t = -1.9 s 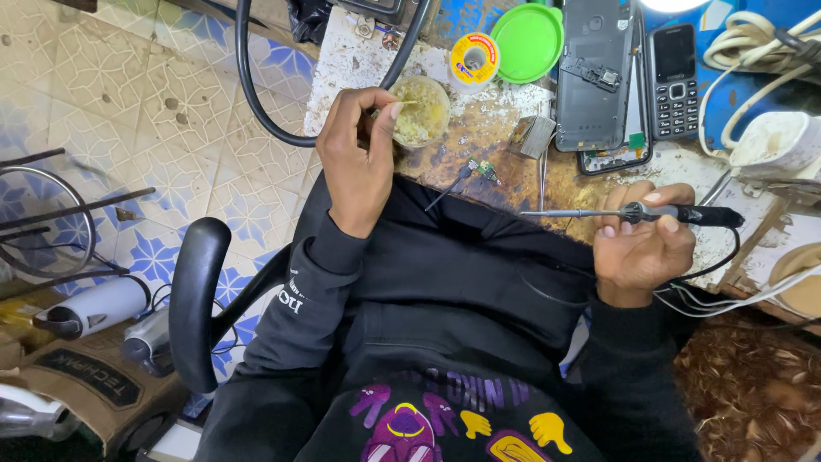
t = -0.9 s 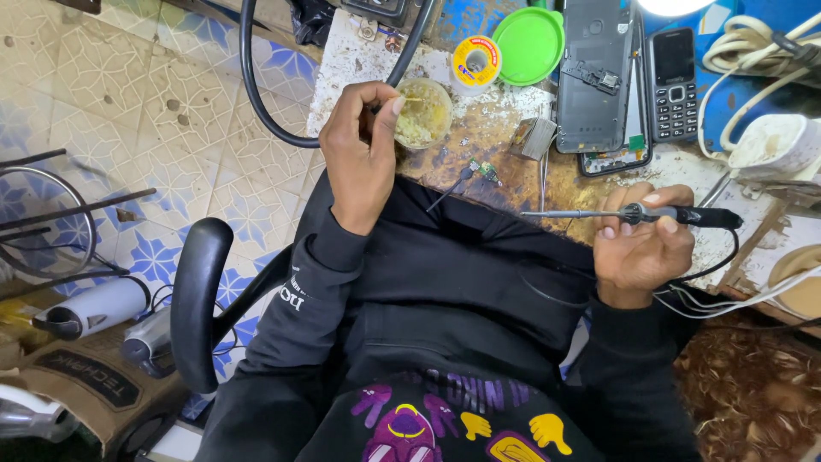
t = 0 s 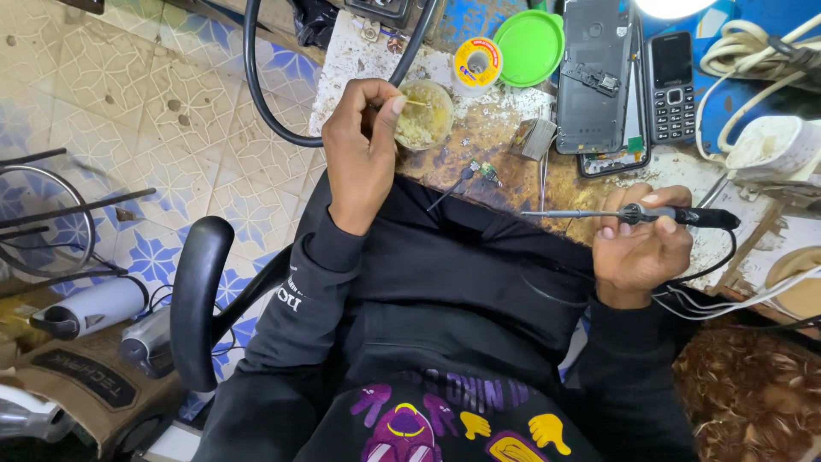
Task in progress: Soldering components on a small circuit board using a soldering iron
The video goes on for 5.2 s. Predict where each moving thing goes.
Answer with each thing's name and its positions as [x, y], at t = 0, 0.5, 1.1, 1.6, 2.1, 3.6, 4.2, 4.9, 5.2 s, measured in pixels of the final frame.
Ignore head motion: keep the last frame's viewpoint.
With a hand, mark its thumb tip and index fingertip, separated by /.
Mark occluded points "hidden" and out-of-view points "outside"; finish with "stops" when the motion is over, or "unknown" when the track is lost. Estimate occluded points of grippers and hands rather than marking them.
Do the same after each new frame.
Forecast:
soldering iron with black handle: [634, 214] [622, 207] [589, 196] [586, 194] [583, 196] [588, 194] [606, 196] [533, 222] [514, 232]
small green circuit board with black cable stub: [484, 169] [484, 169] [484, 169] [484, 169] [484, 169] [484, 169] [476, 161] [509, 250] [502, 261]
thin wooden flux stick: [413, 103] [462, 165] [465, 162] [462, 162] [459, 160] hidden hidden hidden hidden
left hand: [396, 101]/[399, 102] [450, 166]/[447, 167] [451, 164]/[449, 155] [449, 162]/[447, 152] [442, 164]/[445, 151] [395, 136]/[383, 105] [450, 200]/[437, 221] [458, 254]/[442, 258] [454, 255]/[444, 261]
right hand: [661, 220]/[647, 209] [644, 215]/[639, 203] [598, 208]/[601, 186] [595, 207]/[598, 183] [591, 209]/[594, 186] [600, 209]/[603, 185] [625, 208]/[624, 191] [500, 269]/[521, 245] [495, 279]/[506, 254]

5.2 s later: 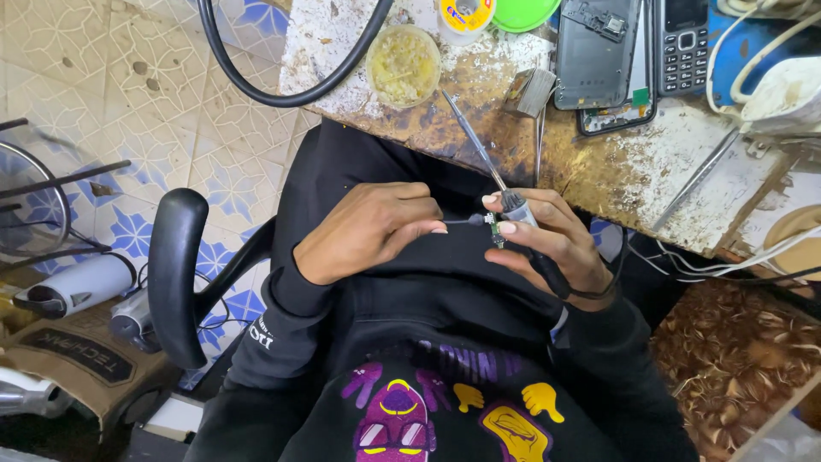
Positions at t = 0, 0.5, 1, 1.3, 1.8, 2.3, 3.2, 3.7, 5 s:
soldering iron with black handle: [508, 198] [533, 185] [582, 194] [586, 175] [569, 177] [564, 177] stops
small green circuit board with black cable stub: [495, 230] [498, 217] [462, 157] [458, 150] stops
left hand: [443, 224]/[433, 230] [474, 199]/[484, 192] [449, 148]/[446, 149] [450, 135]/[422, 175] [447, 137]/[431, 138] stops
right hand: [487, 248]/[499, 222] [480, 234]/[514, 209] [584, 228]/[590, 214] [601, 190]/[615, 176] [586, 185]/[595, 174] [577, 182]/[587, 174] stops

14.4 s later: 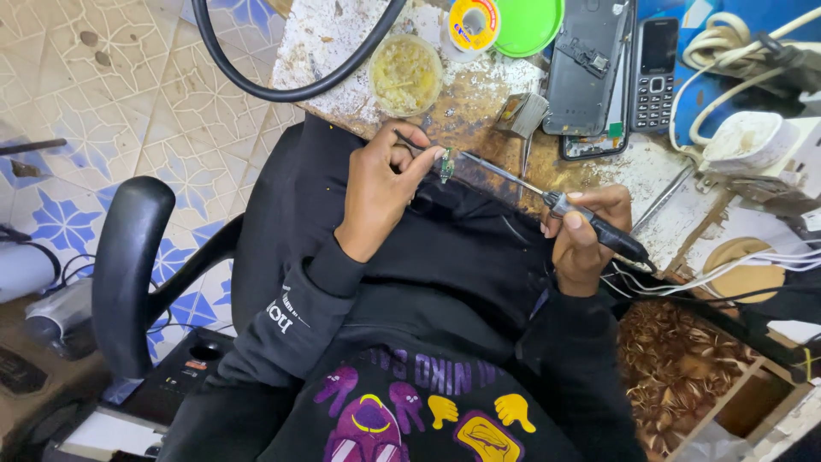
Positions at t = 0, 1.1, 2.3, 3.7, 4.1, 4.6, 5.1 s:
soldering iron with black handle: [554, 201] outside [589, 320] [559, 183] [604, 113] [595, 107] [592, 108]
small green circuit board with black cable stub: [446, 167] [457, 179] [531, 337] [451, 167] stops
left hand: [436, 151]/[424, 145] [445, 173]/[428, 181] [499, 359]/[496, 336] [435, 182]/[435, 180] stops
right hand: [573, 214]/[576, 198] [764, 335]/[754, 346] [531, 344]/[570, 355] [557, 203]/[577, 201] [615, 126]/[625, 127] [607, 121]/[620, 120] [605, 124]/[615, 120]

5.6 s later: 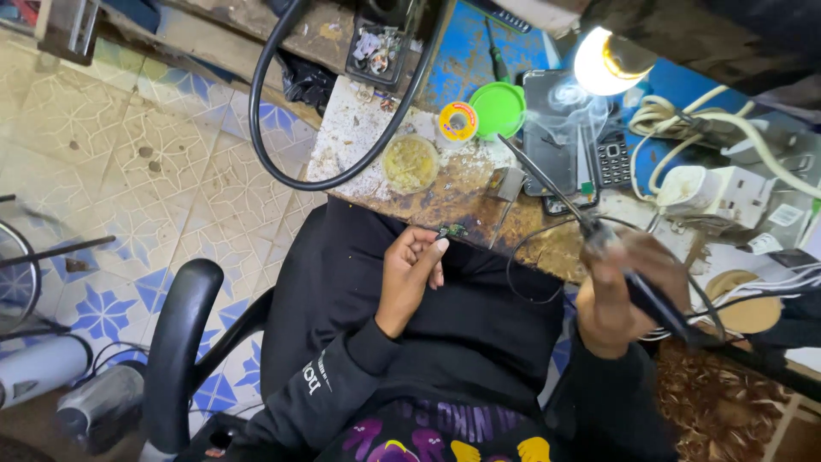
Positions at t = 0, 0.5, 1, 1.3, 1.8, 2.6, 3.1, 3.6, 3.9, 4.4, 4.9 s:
soldering iron with black handle: [593, 228] [814, 252] [698, 355] [662, 297] [669, 295] [553, 229] [541, 227] stops
right hand: [613, 265]/[620, 264] [696, 292]/[765, 290] [690, 377]/[677, 371] [674, 331]/[690, 304] [684, 322]/[692, 291] [575, 233]/[575, 223] [561, 235]/[562, 225] [559, 243]/[560, 232] stops

